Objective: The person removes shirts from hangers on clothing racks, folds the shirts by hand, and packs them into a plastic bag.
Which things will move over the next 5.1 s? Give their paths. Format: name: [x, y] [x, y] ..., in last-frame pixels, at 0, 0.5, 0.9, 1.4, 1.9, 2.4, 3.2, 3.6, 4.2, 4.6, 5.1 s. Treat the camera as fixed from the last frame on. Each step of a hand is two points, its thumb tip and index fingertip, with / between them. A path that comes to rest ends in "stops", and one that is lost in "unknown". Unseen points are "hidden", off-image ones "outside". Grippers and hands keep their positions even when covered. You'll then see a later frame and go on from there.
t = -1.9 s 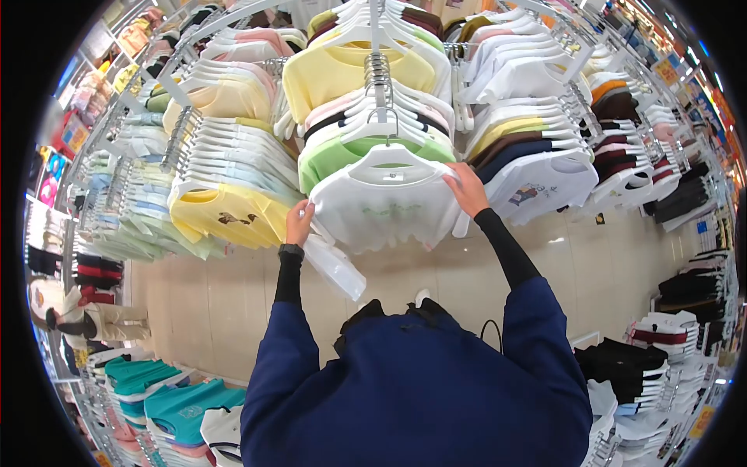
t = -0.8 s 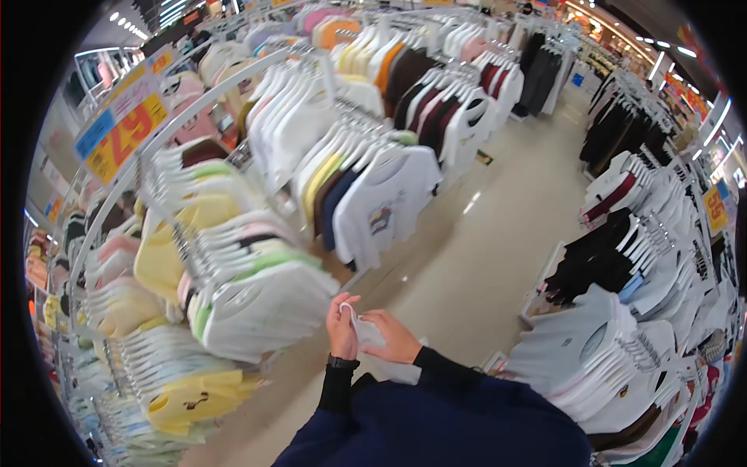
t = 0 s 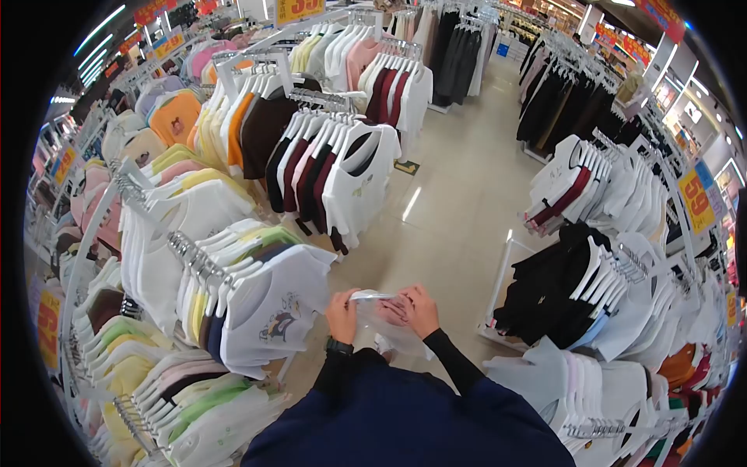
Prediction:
clear plastic bag: [385, 325] [372, 252] [362, 233] [360, 218] [377, 236] [392, 266] [402, 261] [420, 252] [433, 203] [433, 196] [470, 143]
pink cartoon-print T-shirt: [392, 312] [372, 246] hidden hidden hidden hidden hidden [411, 259] [430, 203] [441, 159] [450, 123]
white T-shirt with cutout neckline: [361, 179] [361, 179] [361, 179] [360, 177] [366, 196] [380, 208] [356, 186] stops
left hand: [351, 300]/[353, 291] [345, 241]/[349, 236] [318, 231]/[325, 229] [336, 191]/[321, 192] [348, 198]/[335, 202] [369, 233]/[364, 238] [386, 259]/[370, 249] [385, 255]/[378, 248] [430, 199]/[429, 201] [466, 149]/[465, 153] [468, 117]/[465, 120]
right hand: [403, 296]/[403, 294] [387, 228]/[386, 227] [388, 185]/[384, 181] [387, 140]/[385, 126] [403, 192]/[395, 187] [420, 218]/[417, 217] [418, 262]/[402, 249] [409, 234]/[403, 235] [449, 202]/[445, 204] [457, 206]/[453, 210] [462, 155]/[456, 154]

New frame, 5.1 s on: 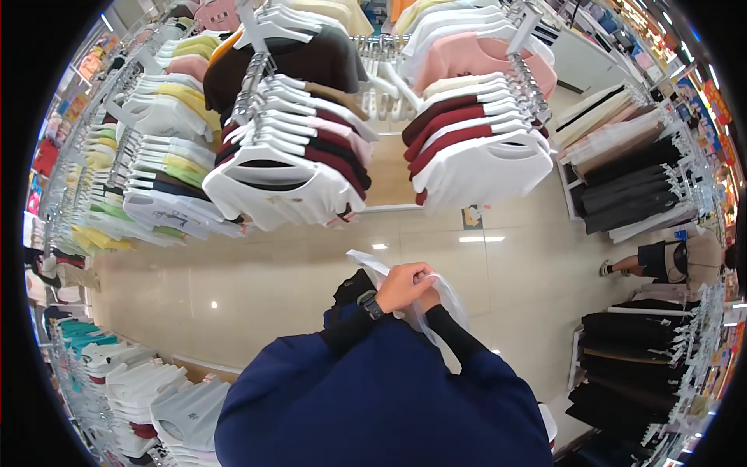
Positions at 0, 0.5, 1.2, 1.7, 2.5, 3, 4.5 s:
clear plastic bag: [411, 299] [483, 239] [594, 204] [611, 169] [576, 75] [548, 41] outside
pink cartoon-print T-shirt: [405, 254] [498, 234] [609, 175] [611, 142] [571, 73] [541, 32] outside
left hand: [433, 278]/[431, 275] [472, 210]/[470, 212] [580, 176]/[582, 174] [596, 129]/[591, 136] [563, 54]/[563, 55] [532, 15]/[525, 13] outside
right hand: [407, 291]/[407, 282] [514, 235]/[507, 223] [625, 163]/[622, 157] [626, 138]/[619, 132] [582, 80]/[571, 80] [549, 43]/[543, 43] outside

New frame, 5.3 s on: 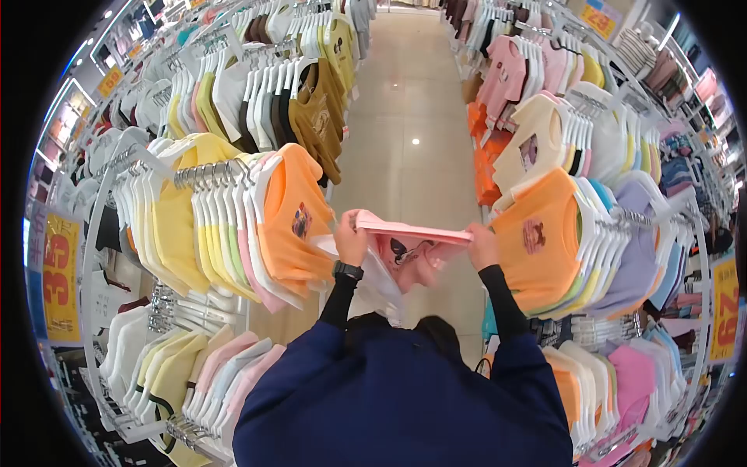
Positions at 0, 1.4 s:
clear plastic bag: [371, 278] [406, 73]
pink cartoon-print T-shirt: [411, 251] [419, 80]
left hand: [361, 221]/[359, 214] [405, 59]/[403, 61]
right hand: [473, 240]/[470, 235] [440, 88]/[437, 90]

